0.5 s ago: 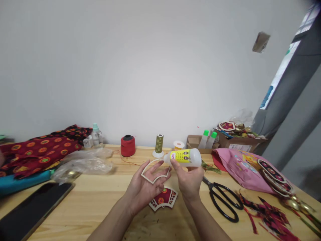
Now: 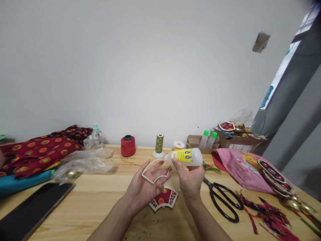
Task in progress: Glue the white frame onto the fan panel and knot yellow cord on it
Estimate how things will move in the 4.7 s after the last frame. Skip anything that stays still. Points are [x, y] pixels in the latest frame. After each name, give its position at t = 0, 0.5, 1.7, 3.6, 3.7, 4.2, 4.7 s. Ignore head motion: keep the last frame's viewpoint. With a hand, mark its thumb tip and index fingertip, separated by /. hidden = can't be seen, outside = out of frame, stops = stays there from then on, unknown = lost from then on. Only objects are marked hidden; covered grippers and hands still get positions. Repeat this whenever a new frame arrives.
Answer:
glue bottle with yellow label: [185, 157] [183, 159] [184, 157] [172, 166] [173, 164] [170, 168] [170, 168]
right hand: [174, 158]/[179, 153] [172, 161]/[177, 153] [173, 159]/[178, 153] [161, 170]/[167, 162] [162, 170]/[167, 163] [157, 174]/[163, 166] [159, 174]/[163, 165]

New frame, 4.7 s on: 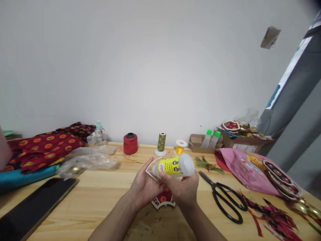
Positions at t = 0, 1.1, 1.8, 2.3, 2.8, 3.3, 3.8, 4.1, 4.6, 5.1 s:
white fan-shaped frame: [153, 169] [153, 167] [154, 164] [154, 164] [154, 163] [153, 162] [152, 161] [148, 159] [155, 166] [157, 167]
glue bottle with yellow label: [174, 166] [172, 169] [172, 168] [171, 169] [173, 170] [171, 169] [172, 171] [176, 167] [193, 158] [191, 159]
left hand: [153, 160]/[166, 158] [154, 158]/[166, 157] [150, 157]/[163, 156] [149, 157]/[162, 155] [151, 157]/[162, 155] [147, 155]/[160, 152] [147, 154]/[160, 152] [143, 153]/[156, 150] [152, 157]/[163, 155] [154, 159]/[164, 155]
right hand: [162, 172]/[166, 163] [159, 175]/[166, 163] [160, 174]/[168, 164] [159, 176]/[166, 163] [160, 176]/[169, 160] [160, 176]/[168, 164] [159, 177]/[168, 162] [164, 170]/[173, 159] [182, 157]/[190, 150] [180, 158]/[187, 149]

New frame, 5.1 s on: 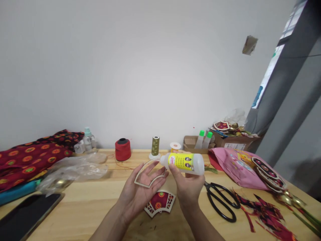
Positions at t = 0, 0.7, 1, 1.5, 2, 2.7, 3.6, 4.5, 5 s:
glue bottle with yellow label: [183, 163] [184, 162] [184, 160] [186, 159] [187, 158] stops
right hand: [172, 163]/[179, 153] [173, 161]/[180, 152] [174, 160]/[181, 152] [175, 160]/[181, 151] [175, 159]/[183, 149] [175, 159]/[183, 149] [178, 157]/[188, 147] stops

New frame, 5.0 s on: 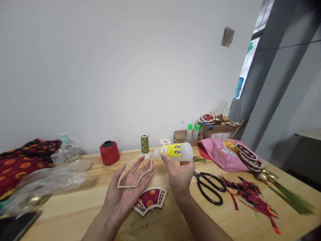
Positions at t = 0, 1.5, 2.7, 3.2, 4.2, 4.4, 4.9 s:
white fan-shaped frame: [135, 171] [138, 173] [141, 174] stops
glue bottle with yellow label: [175, 152] [186, 157] [185, 158] stops
left hand: [129, 166]/[143, 156] [134, 166]/[148, 160] [138, 167]/[150, 162] stops
right hand: [164, 153]/[174, 143] [175, 162]/[183, 146] [174, 163]/[182, 150] [174, 165]/[180, 153] stops

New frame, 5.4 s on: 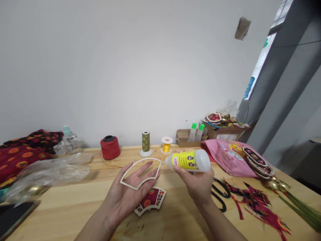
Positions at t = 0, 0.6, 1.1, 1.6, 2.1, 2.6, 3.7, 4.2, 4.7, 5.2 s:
glue bottle with yellow label: [188, 161] [184, 167] [184, 167] [182, 168] [180, 172] [179, 173] [169, 179] [168, 179] [163, 186] [172, 178]
right hand: [175, 166]/[183, 153] [172, 173]/[183, 153] [171, 176]/[183, 152] [170, 178]/[178, 160] [167, 181]/[172, 167] [164, 182]/[172, 165] [157, 187]/[164, 169] [153, 191]/[160, 173] [149, 197]/[154, 177] [159, 183]/[169, 164]

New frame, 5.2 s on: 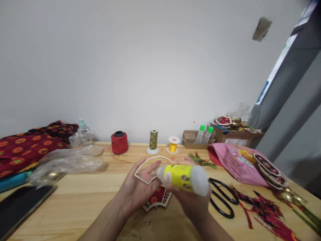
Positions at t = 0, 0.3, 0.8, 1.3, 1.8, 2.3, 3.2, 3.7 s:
white fan-shaped frame: [151, 169] [151, 168] [138, 161] [136, 162] [135, 162] [136, 163] [137, 213] [157, 215]
glue bottle with yellow label: [182, 177] [216, 159] [181, 158] [181, 156] [182, 156] [182, 156] [199, 161] [199, 161]
left hand: [149, 159]/[162, 159] [147, 159]/[160, 159] [133, 156]/[147, 152] [129, 157]/[143, 154] [129, 159]/[139, 155] [130, 159]/[138, 153] [141, 229]/[89, 199] [144, 216]/[129, 199]
right hand: [170, 181]/[180, 163] [203, 157]/[216, 146] [180, 155]/[179, 156] [179, 155]/[180, 156] [179, 156]/[179, 154] [186, 160]/[183, 153] outside/[162, 213] [186, 233]/[197, 214]

